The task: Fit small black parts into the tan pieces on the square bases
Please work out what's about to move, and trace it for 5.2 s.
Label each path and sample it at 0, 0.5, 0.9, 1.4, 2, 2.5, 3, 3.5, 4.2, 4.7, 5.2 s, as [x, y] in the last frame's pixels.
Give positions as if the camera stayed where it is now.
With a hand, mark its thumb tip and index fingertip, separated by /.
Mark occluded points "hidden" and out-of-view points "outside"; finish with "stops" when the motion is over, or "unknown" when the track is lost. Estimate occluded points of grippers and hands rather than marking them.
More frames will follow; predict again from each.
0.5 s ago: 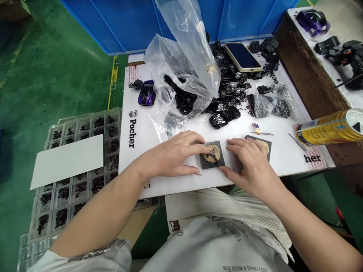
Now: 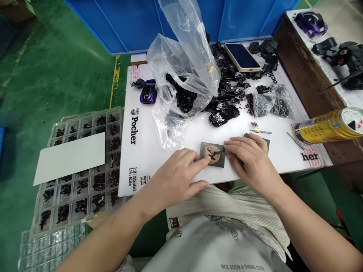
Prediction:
small black T-shaped part: [213, 157] [215, 158] [217, 156] [216, 156] [216, 156] [215, 156] [217, 156] [230, 142] [232, 140] [231, 140] [229, 139]
left hand: [209, 183]/[209, 160] [210, 170]/[213, 150] [211, 176]/[214, 160] [211, 177]/[217, 162] [210, 178]/[216, 163] [211, 176]/[214, 163] [211, 175]/[215, 158] [210, 171]/[212, 158] [209, 168]/[212, 158] stops
right hand: [229, 153]/[224, 150] [227, 155]/[223, 148] [228, 154]/[220, 151] [240, 152]/[235, 145] [243, 152]/[239, 148] [231, 154]/[226, 147] [230, 153]/[223, 152] [240, 138]/[235, 139] [238, 139]/[232, 135] [238, 138]/[233, 135] [237, 139]/[233, 138]

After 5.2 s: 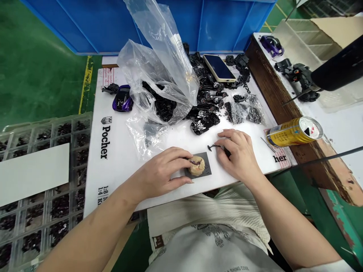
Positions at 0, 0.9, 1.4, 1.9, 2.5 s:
left hand: [191, 177]/[193, 168] [192, 177]/[192, 170] [191, 178]/[191, 170] [193, 185]/[194, 170] [193, 181]/[193, 168]

